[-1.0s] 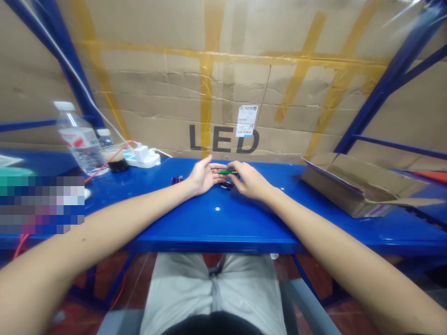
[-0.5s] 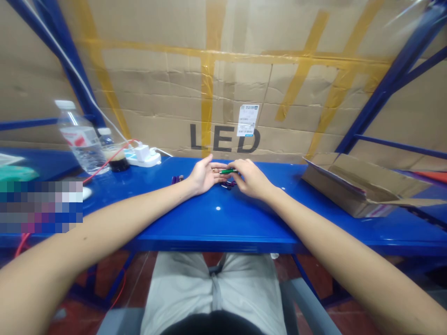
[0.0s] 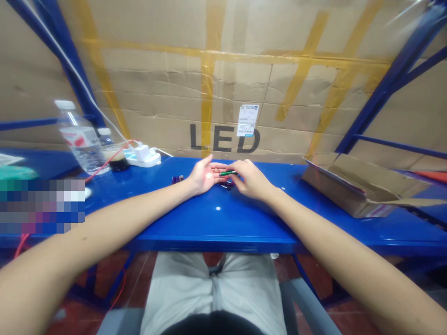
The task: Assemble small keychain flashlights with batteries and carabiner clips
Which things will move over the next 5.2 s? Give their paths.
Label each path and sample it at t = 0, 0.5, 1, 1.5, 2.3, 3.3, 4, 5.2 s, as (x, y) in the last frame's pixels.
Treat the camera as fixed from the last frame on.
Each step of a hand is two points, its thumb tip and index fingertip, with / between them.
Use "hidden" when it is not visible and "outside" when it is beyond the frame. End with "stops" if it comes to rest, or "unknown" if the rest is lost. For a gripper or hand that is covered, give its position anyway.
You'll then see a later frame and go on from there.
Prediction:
green keychain flashlight: (227, 173) (232, 169) (223, 163) (216, 156) (214, 161) (211, 164) hidden hidden
black flashlight body: hidden hidden hidden (189, 181) (189, 181) (188, 177) (234, 160) (230, 167)
left hand: (212, 155)/(228, 164) (227, 164)/(229, 166) (218, 165)/(217, 163) (210, 158)/(211, 158) (207, 159)/(209, 156) (188, 189)/(194, 177) (216, 164)/(217, 166) (209, 182)/(211, 185)
right hand: (232, 175)/(225, 172) (234, 172)/(230, 166) (232, 168)/(226, 159) (222, 157)/(218, 154) (223, 161)/(216, 162) (227, 158)/(219, 153) (233, 165)/(233, 166) (231, 172)/(227, 170)

